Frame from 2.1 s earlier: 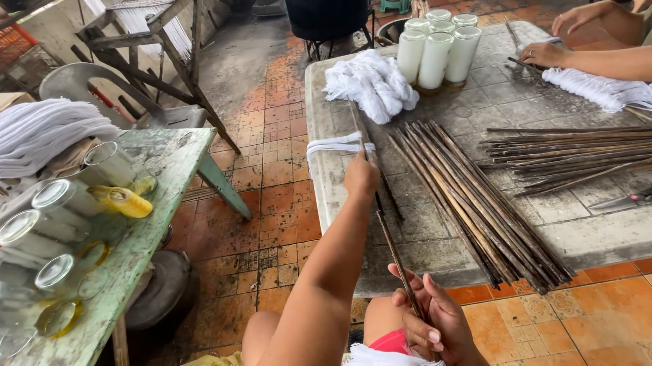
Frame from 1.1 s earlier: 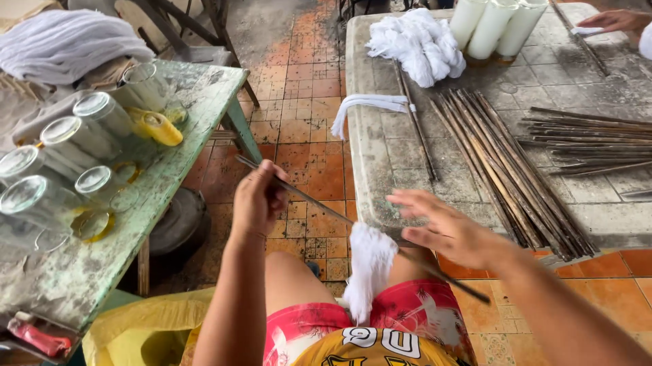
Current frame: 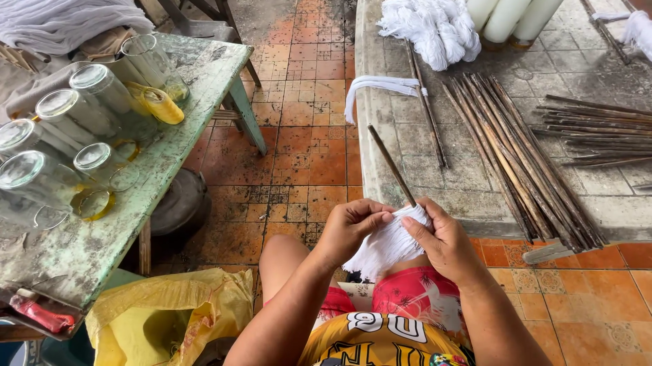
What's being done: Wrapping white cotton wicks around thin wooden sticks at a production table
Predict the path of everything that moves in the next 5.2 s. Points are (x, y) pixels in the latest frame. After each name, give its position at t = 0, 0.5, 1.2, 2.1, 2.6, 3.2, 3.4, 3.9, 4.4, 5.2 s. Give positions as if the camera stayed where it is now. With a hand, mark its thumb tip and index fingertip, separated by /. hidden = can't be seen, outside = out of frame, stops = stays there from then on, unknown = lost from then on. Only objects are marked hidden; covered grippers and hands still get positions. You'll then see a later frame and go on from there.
small bundle of white wicks: hidden hidden (375, 190) (398, 204) (397, 202) (378, 181) (393, 198) (394, 200) (395, 206) (395, 198)
left hand: (394, 216)/(393, 213) (389, 210)/(387, 213) (378, 190)/(379, 194) (401, 220)/(395, 220) (394, 212)/(393, 217) (375, 181)/(381, 188) (396, 206)/(395, 212) (399, 218)/(394, 212) (402, 217)/(396, 217) (396, 201)/(395, 210)

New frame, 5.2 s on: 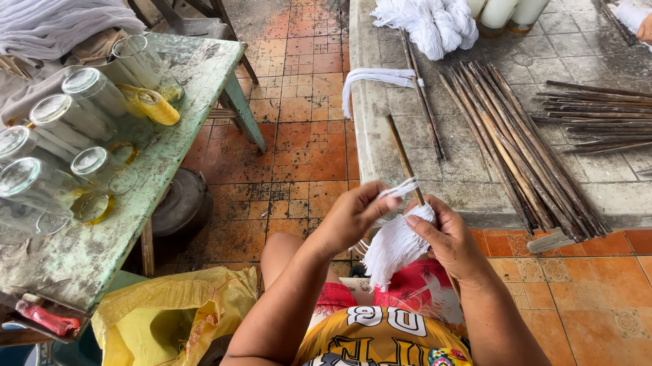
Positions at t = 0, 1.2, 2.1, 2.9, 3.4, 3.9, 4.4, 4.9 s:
small bundle of white wicks: (392, 191) (390, 194) (389, 194) (376, 183) (377, 185) (385, 199) stops
left hand: (393, 194)/(393, 203) (395, 208)/(387, 213) (394, 204)/(390, 209) (376, 182)/(378, 187) (375, 185)/(376, 190) (404, 224)/(398, 212) (400, 229)/(395, 216) (391, 215)/(387, 216)

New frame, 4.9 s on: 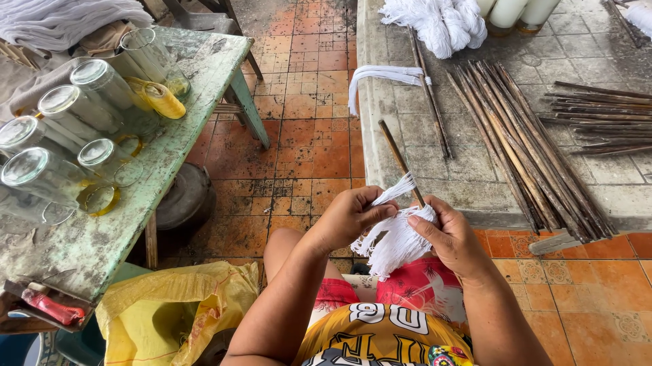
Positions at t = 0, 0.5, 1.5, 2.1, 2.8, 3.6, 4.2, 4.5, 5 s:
small bundle of white wicks: (392, 192) (393, 193) (393, 191) (396, 193) (395, 193) (384, 181) (395, 190) (395, 191) (385, 192)
left hand: (396, 212)/(392, 214) (403, 226)/(399, 217) (395, 219)/(391, 218) (406, 230)/(402, 218) (398, 217)/(389, 227) (375, 179)/(384, 186) (406, 228)/(403, 220) (410, 231)/(403, 220) (399, 205)/(397, 200)

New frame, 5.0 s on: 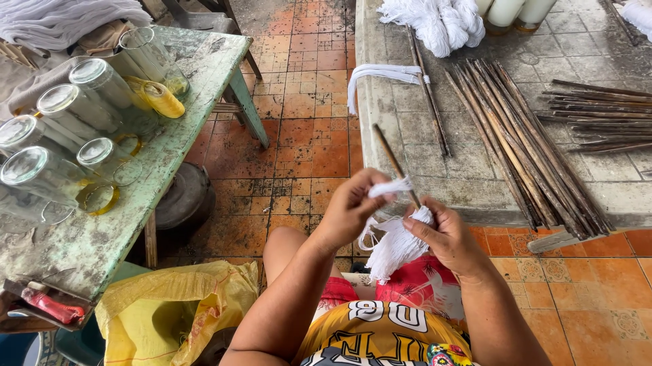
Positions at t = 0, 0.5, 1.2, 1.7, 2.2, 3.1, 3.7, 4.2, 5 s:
light brown wooden stick: (425, 218) (422, 247) (417, 271) (423, 269) (459, 266) (466, 250) (444, 247) (428, 246) (422, 251)
large bundle of white wicks: (397, 245) (396, 257) (390, 271) (410, 294) (441, 302) (447, 290) (423, 297) (416, 298) (417, 298)
small bundle of white wicks: (383, 189) (346, 205) (379, 225) (372, 212) (426, 217) (443, 216) (403, 229) (382, 220) (382, 224)
dark thin wooden stick: hidden hidden hidden hidden hidden (487, 124) (289, 75) (262, 168) (304, 164)
left hand: (397, 202)/(395, 197) (322, 213)/(328, 201) (370, 169)/(379, 189) (376, 156)/(386, 176) (437, 171)/(437, 183) (497, 149)/(494, 150) (276, 131)/(268, 104) (209, 135)/(195, 170) (254, 113)/(237, 141)
right hand: (407, 219)/(408, 215) (415, 226)/(402, 226) (414, 254)/(400, 258) (397, 219)/(384, 221) (453, 216)/(439, 195) (460, 214)/(438, 188) (444, 210)/(422, 187) (425, 213)/(386, 202) (414, 211)/(378, 212)

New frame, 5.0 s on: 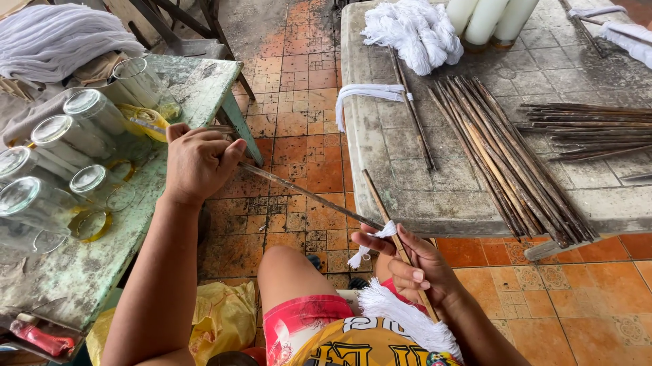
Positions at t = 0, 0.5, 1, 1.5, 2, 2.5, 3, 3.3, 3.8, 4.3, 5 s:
light brown wooden stick: (410, 267) (413, 267) (435, 245) (451, 235) (441, 232) (424, 245) (325, 219) (310, 197) (368, 181) (372, 173) (375, 170)
large bundle of white wicks: (407, 316) (410, 316) (408, 294) (389, 270) (391, 273) (395, 288) (346, 250) (341, 229) (369, 256) (378, 243) (377, 249)
small bundle of white wicks: (370, 242) (366, 196) (277, 104) (361, 89) (359, 88) (349, 89) stops
dark thin wooden stick: (290, 186) (315, 208) (316, 102) (405, 106) (405, 112) (401, 108) stops
left hand: (240, 139)/(224, 167) (329, 210)/(347, 200) (292, 83)/(309, 77) (400, 104)/(394, 93) (408, 114)/(404, 104) (380, 166)/(414, 172) (233, 166)/(251, 178) (297, 188)/(327, 172) (387, 231)/(383, 220) (380, 223)/(377, 218) (372, 217)/(373, 221)
right hand: (400, 228)/(365, 230) (428, 209)/(370, 225) (442, 209)/(405, 197) (459, 207)/(430, 198) (451, 203)/(421, 197) (416, 216)/(406, 220) (399, 291)/(383, 237) (374, 245)/(366, 202) (387, 223)/(380, 211) (389, 224)/(384, 218) (388, 224)/(385, 225)

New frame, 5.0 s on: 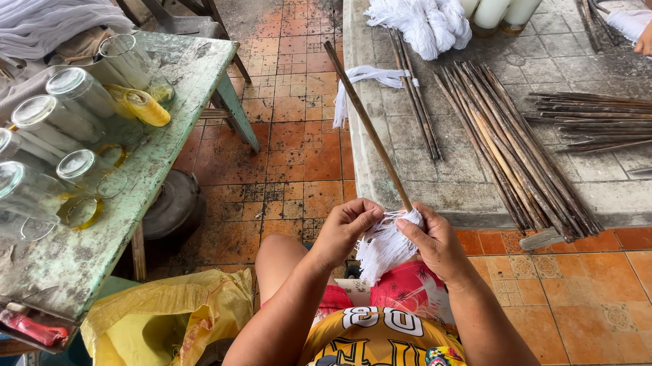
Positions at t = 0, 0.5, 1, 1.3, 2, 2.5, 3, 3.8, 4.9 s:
light brown wooden stick: (387, 163) (378, 184) (382, 166) (383, 170) (376, 175) (384, 162) (384, 163) (379, 174) (379, 172)
left hand: (383, 212)/(384, 216) (382, 203)/(380, 205) (395, 232)/(390, 224) (391, 221)/(387, 219) (390, 230)/(385, 224) (386, 220)/(383, 219) (385, 222)/(382, 223) (363, 190)/(366, 192) (384, 210)/(376, 207)
right hand: (399, 219)/(396, 220) (394, 230)/(394, 229) (399, 227)/(394, 222) (401, 227)/(396, 224) (394, 232)/(395, 218) (400, 224)/(395, 215) (398, 224)/(395, 219) (393, 229)/(390, 225) (392, 227)/(390, 225)

